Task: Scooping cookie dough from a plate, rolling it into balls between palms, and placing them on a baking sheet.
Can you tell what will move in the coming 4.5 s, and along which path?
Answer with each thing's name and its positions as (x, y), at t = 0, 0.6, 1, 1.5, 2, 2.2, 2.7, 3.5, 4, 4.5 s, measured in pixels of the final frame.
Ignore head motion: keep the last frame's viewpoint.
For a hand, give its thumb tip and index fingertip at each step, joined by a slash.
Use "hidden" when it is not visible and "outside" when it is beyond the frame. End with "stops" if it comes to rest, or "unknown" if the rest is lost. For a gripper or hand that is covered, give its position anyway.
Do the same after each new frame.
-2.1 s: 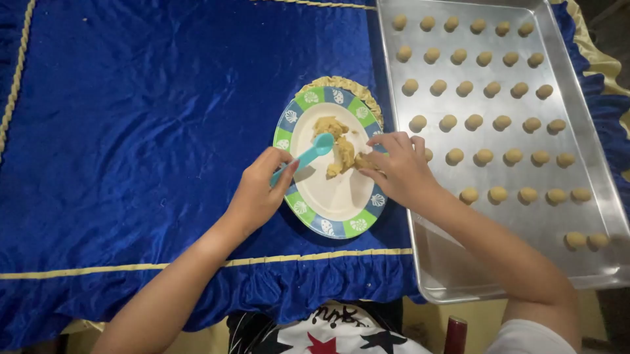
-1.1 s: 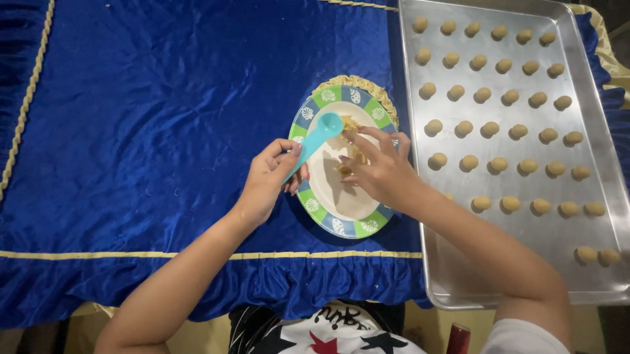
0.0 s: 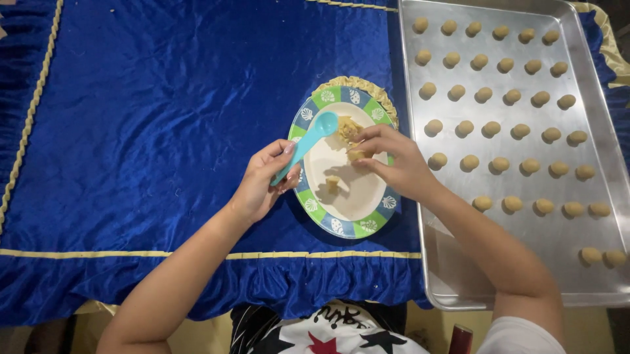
turquoise measuring spoon: (308, 142) (309, 142) (309, 143) (310, 145) (311, 146) (315, 147) (330, 166) (314, 146) stops
small piece of cookie dough: (355, 154) (334, 185) (330, 203) (346, 217) (346, 207) (353, 173) (367, 144) (373, 142) (383, 151) (386, 150)
left hand: (292, 146)/(299, 152) (295, 146)/(301, 152) (295, 147)/(301, 153) (296, 148)/(302, 154) (297, 149)/(303, 154) (298, 151)/(304, 156) (315, 174)/(321, 170) (297, 154)/(304, 157) stops
right hand: (354, 163)/(354, 153) (329, 190)/(327, 176) (326, 208)/(327, 197) (346, 231)/(346, 213) (344, 217)/(342, 208) (349, 180)/(339, 163) (363, 152)/(352, 138) (377, 140)/(357, 127) (376, 153)/(368, 151) (393, 134)/(369, 142)

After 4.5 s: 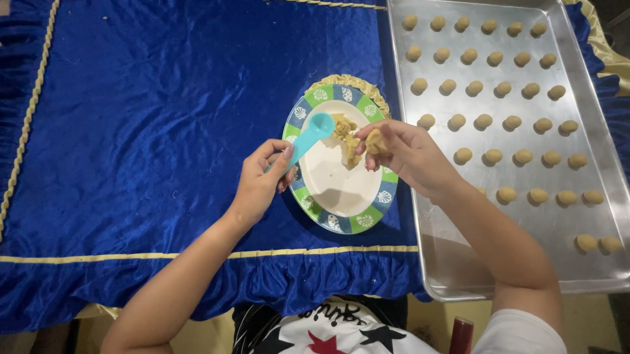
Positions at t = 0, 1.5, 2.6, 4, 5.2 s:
turquoise measuring spoon: (304, 143) (306, 144) (322, 162) (333, 182) (334, 183)
small piece of cookie dough: (375, 143) (376, 141) (370, 148) (354, 168) (356, 168)
left hand: (290, 148)/(297, 152) (292, 150)/(299, 152) (307, 167)/(313, 169) (319, 187)/(332, 184) (323, 187)/(334, 190)
right hand: (381, 126)/(359, 136) (371, 149)/(359, 132) (366, 160)/(349, 129) (345, 178)/(335, 168) (340, 171)/(334, 173)

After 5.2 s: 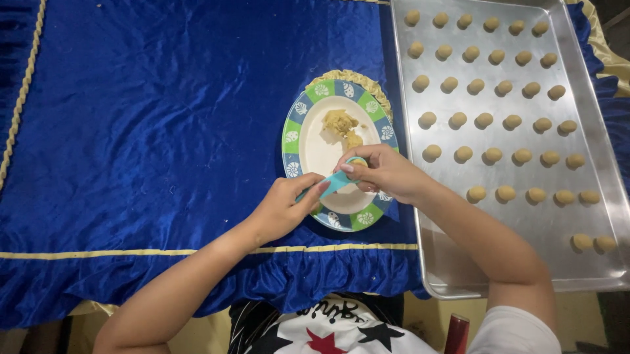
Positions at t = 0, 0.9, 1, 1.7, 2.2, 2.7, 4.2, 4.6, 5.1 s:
turquoise measuring spoon: (336, 181) (334, 179) (334, 178) (335, 182) (325, 165) (332, 171) (330, 175) (337, 192) (337, 192)
small piece of cookie dough: (357, 165) (353, 169) (353, 169) (356, 166) (343, 149) (348, 154) (379, 117) hidden hidden
left hand: (324, 184)/(335, 187) (321, 183)/(333, 183) (322, 183)/(332, 184) (323, 183)/(332, 190) (313, 171)/(323, 174) (320, 185)/(329, 182) (325, 178)/(327, 170) (338, 184)/(347, 161) (323, 169)/(331, 144)
right hand: (342, 169)/(335, 171) (347, 156)/(333, 161) (346, 159)/(334, 162) (344, 177)/(338, 168) (356, 158)/(337, 140) (349, 162)/(332, 147) (378, 122)/(368, 102) (382, 124)/(371, 117) (348, 150)/(334, 140)

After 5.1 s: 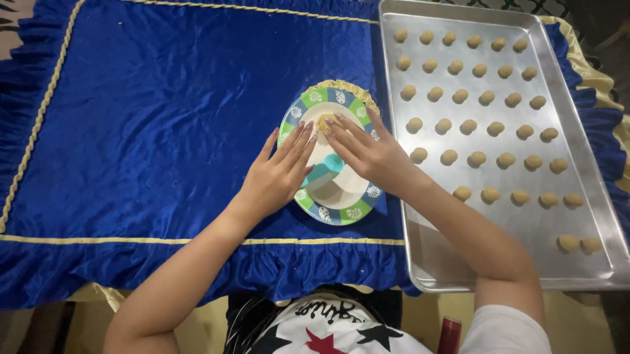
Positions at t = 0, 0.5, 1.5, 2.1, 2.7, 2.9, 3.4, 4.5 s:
left hand: (313, 162)/(319, 138) (319, 170)/(325, 142) (346, 70)/(377, 80) (337, 86)/(374, 70) (296, 172)/(305, 105) (320, 143)/(348, 74) (347, 95)/(389, 59) (353, 133)/(372, 84)
right hand: (337, 146)/(323, 135) (328, 156)/(321, 141) (332, 164)/(330, 83) (307, 208)/(292, 127) (308, 201)/(286, 127) (322, 175)/(306, 101) (331, 160)/(318, 94) (339, 166)/(335, 88)

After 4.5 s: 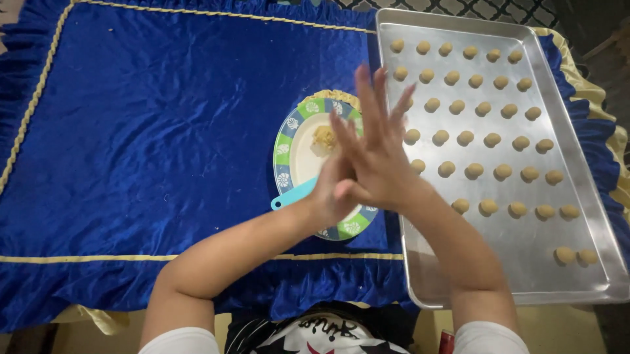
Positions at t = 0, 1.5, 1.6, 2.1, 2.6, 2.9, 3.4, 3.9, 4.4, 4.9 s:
left hand: (352, 162)/(371, 106) (373, 170)/(389, 101) (330, 141)/(377, 87) (339, 125)/(377, 92) (348, 107)/(405, 99) (370, 140)/(395, 107) (373, 113)/(387, 77) (382, 143)/(399, 122) (388, 149)/(401, 128) (388, 152)/(399, 122)
right hand: (338, 195)/(334, 115) (329, 201)/(317, 125) (331, 190)/(325, 111) (325, 189)/(318, 113) (325, 207)/(311, 134) (314, 124)/(352, 96) (353, 138)/(356, 112) (361, 147)/(380, 124) (367, 139)/(377, 126) (370, 136)/(375, 134)

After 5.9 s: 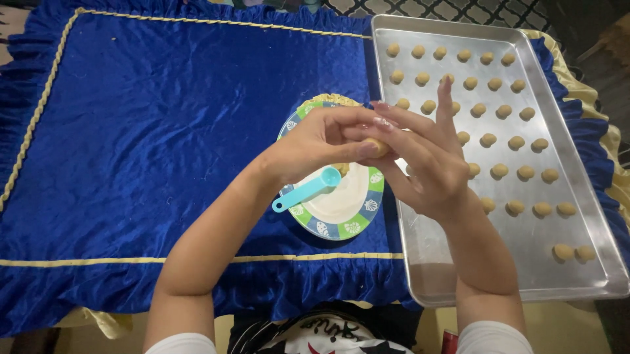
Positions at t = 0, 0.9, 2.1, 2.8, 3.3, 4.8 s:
small piece of cookie dough: (375, 148) (373, 151) (372, 151) hidden hidden (532, 178)
left hand: (378, 147)/(401, 126) (379, 144)/(396, 126) (376, 145)/(398, 127) (381, 148)/(394, 123) (377, 145)/(397, 126) (403, 173)/(424, 130)
right hand: (362, 145)/(379, 130) (356, 142)/(370, 133) (351, 150)/(372, 129) (363, 140)/(372, 135) (360, 143)/(372, 141) (516, 190)/(528, 167)

